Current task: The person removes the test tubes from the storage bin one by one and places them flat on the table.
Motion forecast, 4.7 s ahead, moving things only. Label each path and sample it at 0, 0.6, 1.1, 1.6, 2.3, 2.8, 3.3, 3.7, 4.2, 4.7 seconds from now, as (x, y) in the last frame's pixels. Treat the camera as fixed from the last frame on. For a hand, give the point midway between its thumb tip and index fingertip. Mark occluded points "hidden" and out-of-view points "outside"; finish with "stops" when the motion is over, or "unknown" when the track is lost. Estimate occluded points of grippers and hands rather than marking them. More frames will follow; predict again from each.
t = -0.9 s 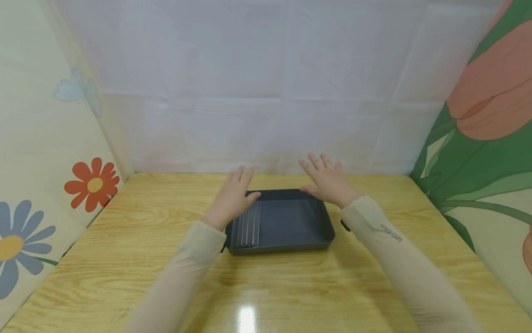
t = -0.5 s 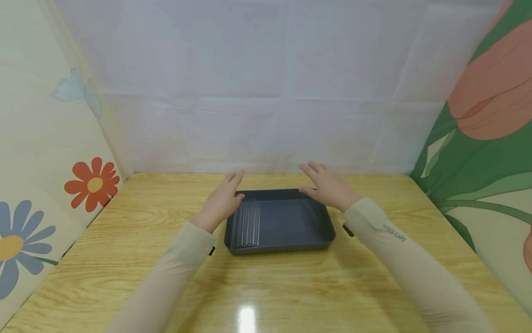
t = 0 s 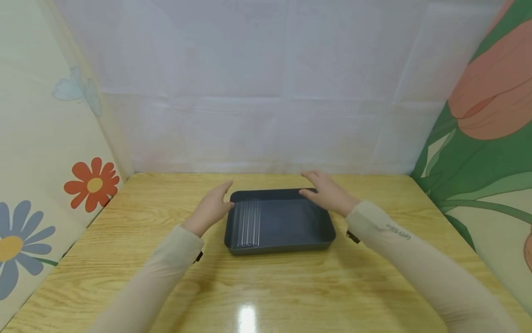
left hand: (224, 191) (217, 198) (214, 204) (215, 209) (218, 214) stops
right hand: (291, 181) (294, 184) (290, 187) (285, 190) (278, 193) (270, 194) (267, 197) (263, 200) (255, 203) (250, 207)

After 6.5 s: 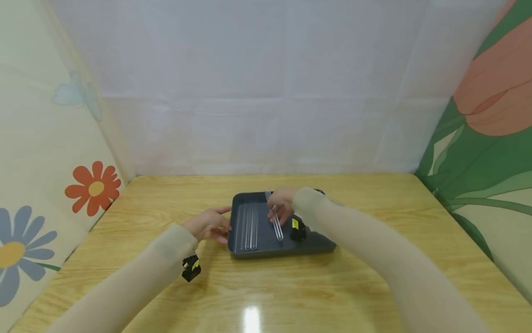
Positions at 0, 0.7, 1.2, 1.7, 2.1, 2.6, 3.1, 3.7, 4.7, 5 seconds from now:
clear glass test tube: (274, 216) (288, 204) (295, 203) (304, 202) (311, 202) (319, 202) (326, 202) (337, 202) (358, 206) (362, 207)
right hand: (259, 206) (271, 191) (280, 188) (288, 187) (295, 187) (305, 186) (311, 187) (322, 188) (342, 191) (345, 193)

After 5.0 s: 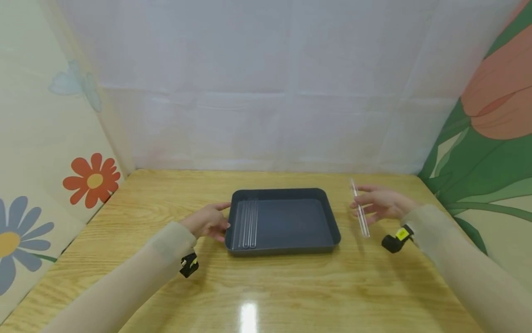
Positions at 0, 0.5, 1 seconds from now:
clear glass test tube: (360, 209) (367, 210) (376, 212)
right hand: (344, 194) (350, 195) (359, 197)

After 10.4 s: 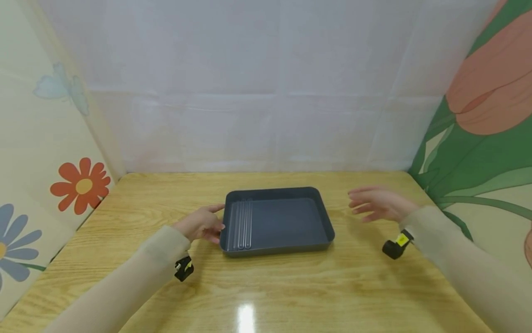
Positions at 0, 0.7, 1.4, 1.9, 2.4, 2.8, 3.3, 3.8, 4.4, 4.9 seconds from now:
right hand: (340, 194) (312, 196) (291, 199) (279, 199) (269, 198) (263, 197) (255, 200) (247, 206) (242, 206) (241, 212)

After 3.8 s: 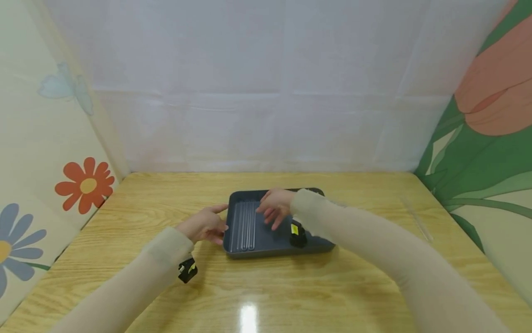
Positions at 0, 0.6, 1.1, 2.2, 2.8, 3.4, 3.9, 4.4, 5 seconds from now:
clear glass test tube: (253, 225) (253, 225) (253, 225) (255, 226) (261, 221) (264, 217) (269, 213) (276, 210) (283, 211)
right hand: (249, 207) (245, 207) (244, 213) (244, 218) (245, 215) (248, 204) (252, 200) (259, 197) (267, 197)

